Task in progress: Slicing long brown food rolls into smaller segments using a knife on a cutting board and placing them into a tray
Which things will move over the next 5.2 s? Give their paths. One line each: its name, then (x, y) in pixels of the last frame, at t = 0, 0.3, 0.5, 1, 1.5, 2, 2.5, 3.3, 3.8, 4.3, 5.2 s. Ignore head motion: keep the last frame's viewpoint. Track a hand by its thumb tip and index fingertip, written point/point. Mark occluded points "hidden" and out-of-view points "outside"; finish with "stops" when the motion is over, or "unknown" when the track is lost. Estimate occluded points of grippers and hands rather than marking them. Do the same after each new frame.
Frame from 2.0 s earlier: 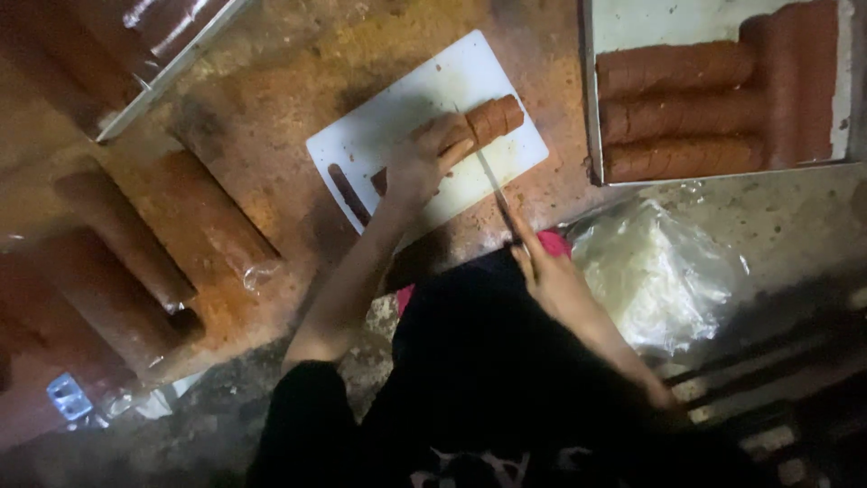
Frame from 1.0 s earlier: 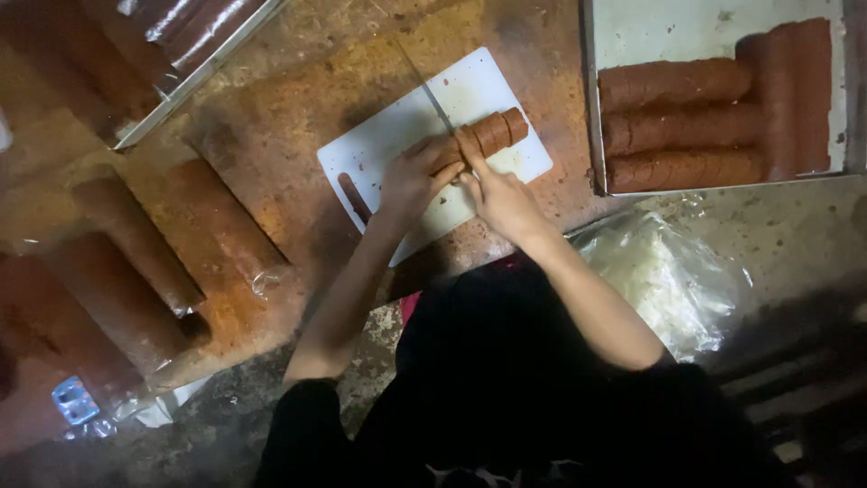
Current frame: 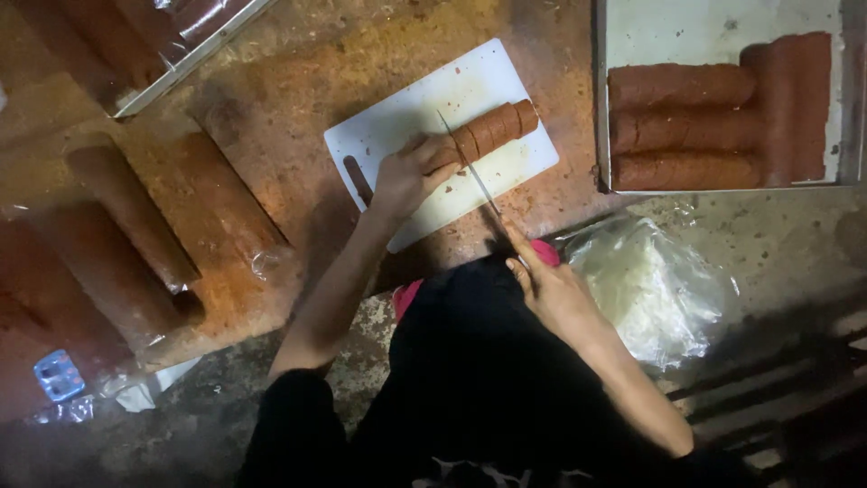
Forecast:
white-handled kitchen knife: (482, 190) (434, 114) (449, 142) (476, 191) (420, 126) (474, 221) (451, 204) (458, 230) (438, 211) (396, 154) (441, 222)
left hand: (459, 166)/(452, 142) (465, 168)/(457, 151) (465, 162)/(447, 142) (438, 179)/(431, 154) (439, 177)/(436, 152) (440, 179)/(431, 149) (428, 184)/(419, 161) (428, 187)/(419, 161) (410, 194)/(409, 175) (410, 188)/(407, 172) (404, 182)/(393, 156)
right hand: (509, 263)/(502, 221) (461, 180)/(455, 141) (473, 216)/(467, 175) (506, 276)/(498, 234) (443, 196)/(435, 152) (503, 294)/(496, 249) (482, 280)/(470, 236) (485, 300)/(476, 255) (473, 286)/(460, 241) (420, 221)/(415, 190) (449, 266)/(443, 229)

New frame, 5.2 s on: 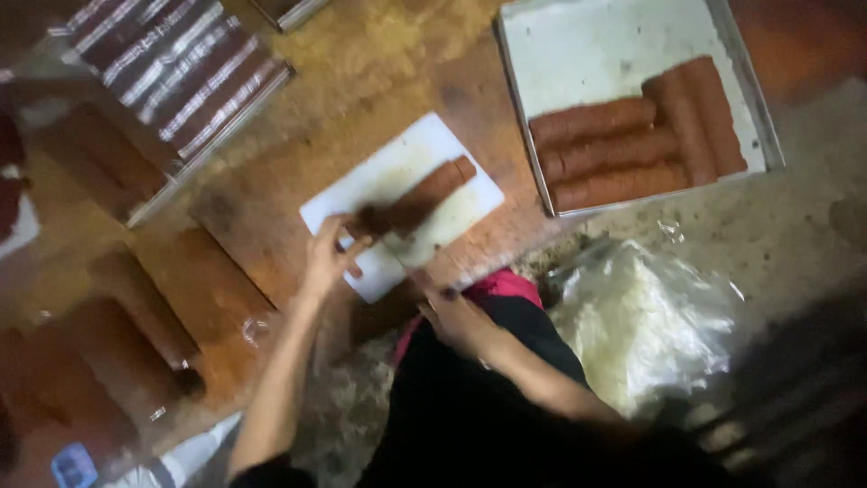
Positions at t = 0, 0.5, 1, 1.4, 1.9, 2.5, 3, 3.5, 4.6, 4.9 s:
white-handled kitchen knife: (409, 271) (469, 278) (491, 163) (489, 150) stops
brown food roll: (417, 201) (416, 204) (427, 204) (422, 205) (422, 204) (423, 206) (507, 151) (782, 102) (740, 79) (740, 77)
left hand: (370, 242)/(358, 222) (378, 243)/(359, 208) (410, 250)/(375, 221) (406, 242)/(379, 219) (412, 240)/(386, 212) (406, 244)/(368, 206) (479, 182)/(471, 148) (751, 74)/(799, 44) (726, 35)/(706, 33) (721, 37)/(701, 26)
right hand: (419, 308)/(409, 276) (499, 334)/(490, 286) (515, 220)/(516, 197) (476, 203)/(455, 151) (474, 194)/(450, 142) (467, 197)/(450, 152) (547, 173)/(555, 123) (765, 167)/(810, 168) (769, 76)/(762, 102) (768, 79)/(769, 96)

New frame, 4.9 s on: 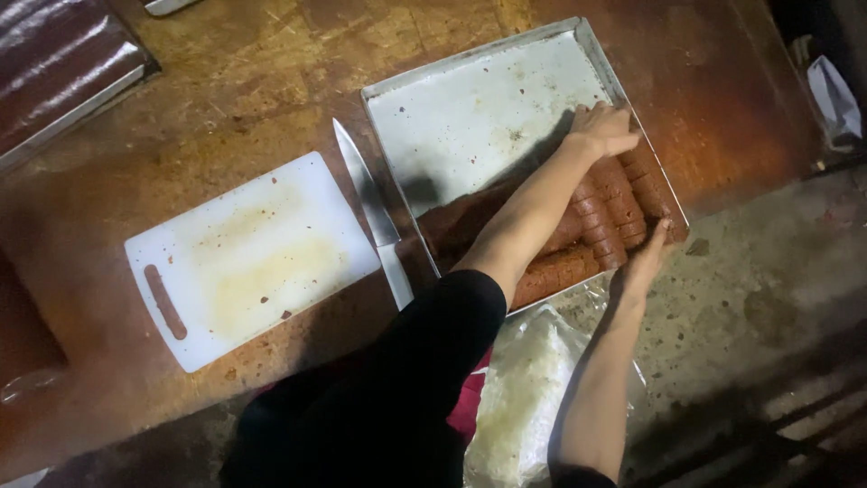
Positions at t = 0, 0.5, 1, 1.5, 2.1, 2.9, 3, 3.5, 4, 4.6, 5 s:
white-handled kitchen knife: (373, 207) (373, 207) (373, 207) (373, 207) (373, 207) (373, 207) (373, 207) (376, 208) (293, 229) (288, 222) (288, 240)
brown food roll: (22, 325) (22, 325) outside (216, 318) (262, 302) (279, 255) (280, 256) (292, 252) (264, 262) (270, 260) (254, 255)
clear plastic wrapper: (24, 333) (24, 333) outside (220, 328) (335, 350) hidden hidden hidden hidden hidden hidden
left hand: (641, 134)/(627, 116) (337, 201)/(325, 160) (42, 304)/outside (186, 354)/(205, 326) (252, 303)/(265, 291) (305, 269)/(273, 240) (316, 271)/(286, 239) (332, 261)/(312, 223) (313, 251)/(307, 231) (317, 249)/(312, 229) (315, 248)/(308, 237)
right hand: (667, 198)/(673, 210) (563, 405)/(562, 395) (491, 371)/(521, 346) (185, 360)/(235, 313) (398, 364)/(369, 348) (507, 469)/(539, 451) (529, 435)/(549, 429) (387, 286)/(409, 241) (337, 321)/(340, 282) (321, 301)/(316, 256) (329, 327)/(328, 283)

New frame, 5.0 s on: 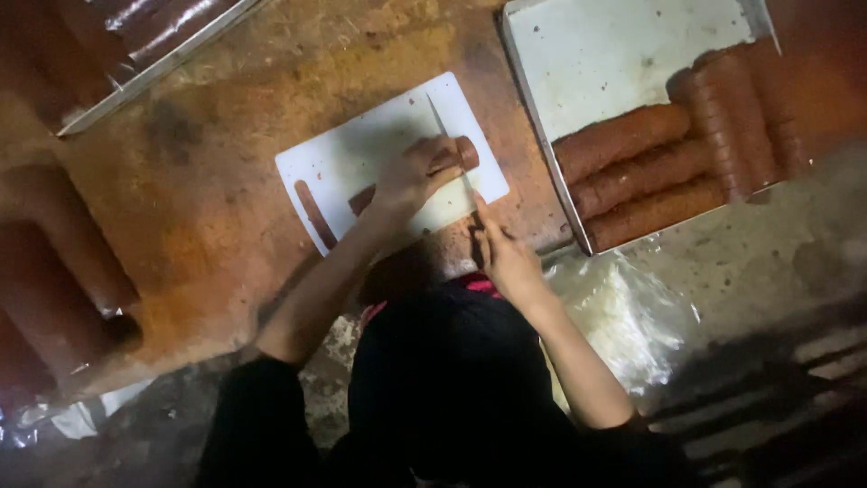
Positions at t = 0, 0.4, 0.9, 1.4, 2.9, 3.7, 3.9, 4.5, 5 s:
white-handled kitchen knife: (461, 163) (469, 227) (402, 109) (449, 227) (429, 264) (365, 174) (403, 246) (370, 255) (336, 166)
left hand: (474, 172)/(468, 162) (445, 190)/(436, 173) (445, 186)/(447, 163) (447, 184)/(446, 160) (420, 199)/(413, 173) (419, 185)/(417, 169) (420, 191)/(416, 168) (410, 207)/(404, 184) (412, 200)/(404, 178)
right hand: (485, 246)/(481, 207) (509, 301)/(505, 260) (454, 207)/(449, 166) (493, 296)/(488, 255) (490, 318)/(484, 270) (437, 237)/(432, 195) (466, 297)/(459, 256) (469, 314)/(459, 272) (415, 225)/(405, 182)

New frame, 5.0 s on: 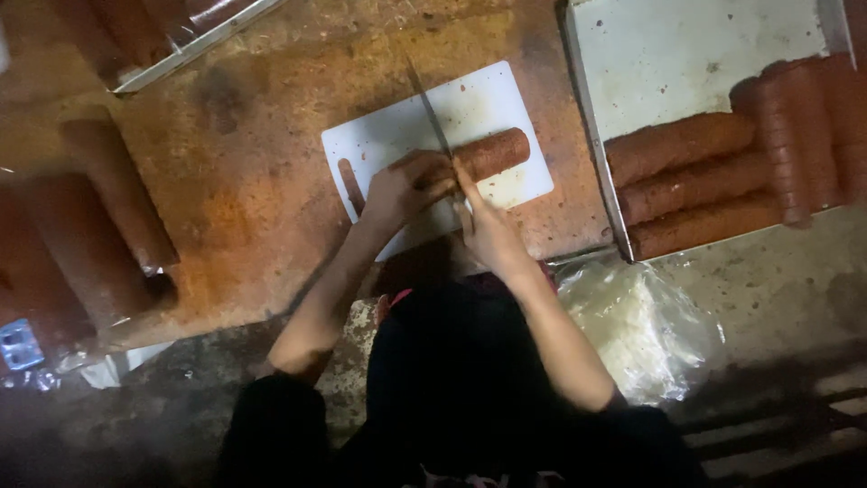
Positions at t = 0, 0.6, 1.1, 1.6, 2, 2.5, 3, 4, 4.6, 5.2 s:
white-handled kitchen knife: (440, 136) (478, 229) (420, 140) (464, 243) (448, 230) (402, 143) (453, 239) (440, 256) (548, 126) (559, 141)
brown food roll: (458, 168) (454, 174) (457, 172) (456, 172) (454, 175) (457, 169) (456, 175) (459, 179) (464, 173) (581, 73)
left hand: (456, 184)/(449, 161) (440, 201)/(431, 172) (441, 196)/(433, 168) (441, 197)/(430, 169) (430, 212)/(421, 181) (426, 207)/(423, 183) (419, 212)/(406, 186) (415, 208)/(405, 187) (429, 215)/(412, 179) (539, 57)/(561, 14)
right hand: (456, 210)/(452, 165) (504, 317)/(498, 267) (444, 218)/(439, 174) (488, 316)/(483, 269) (480, 314)/(472, 269) (428, 223)/(423, 181) (482, 324)/(477, 278) (470, 329)/(464, 282) (547, 222)/(556, 173) (586, 146)/(652, 87)

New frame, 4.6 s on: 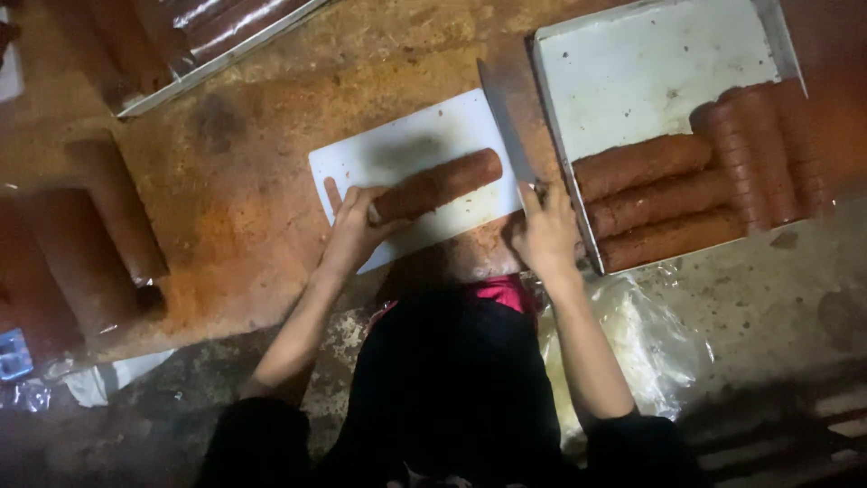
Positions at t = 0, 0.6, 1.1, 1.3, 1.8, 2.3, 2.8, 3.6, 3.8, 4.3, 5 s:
brown food roll: (436, 187) (537, 96) (558, 112) (572, 102) stops
brown food roll: (81, 264) (81, 264) (81, 264) (81, 264) (73, 266) (102, 232) (431, 202) (442, 200) (425, 211) (416, 189) (423, 168)
clear plastic wrapper: (84, 270) (84, 270) (84, 270) (84, 270) (74, 272) (101, 231) (426, 207) (672, 265) (657, 335) hidden hidden
left hand: (403, 226)/(387, 192) (500, 81)/(517, 44) (548, 75)/(563, 76) (522, 76)/(581, 46) (131, 248)/(65, 223) (104, 214)/(66, 193) (397, 219)/(374, 180) (433, 211)/(451, 190) (450, 215)/(440, 193) (445, 197)/(431, 154) (457, 180)/(443, 149)
right hand: (515, 232)/(521, 186) (546, 160)/(600, 106) (565, 163)/(585, 142) (558, 186)/(582, 154) (431, 247)/(417, 232) (412, 256)/(400, 248) (438, 199)/(447, 187) (726, 349)/(739, 326) (679, 393)/(687, 380) (590, 371)/(607, 386) (523, 211)/(529, 207)

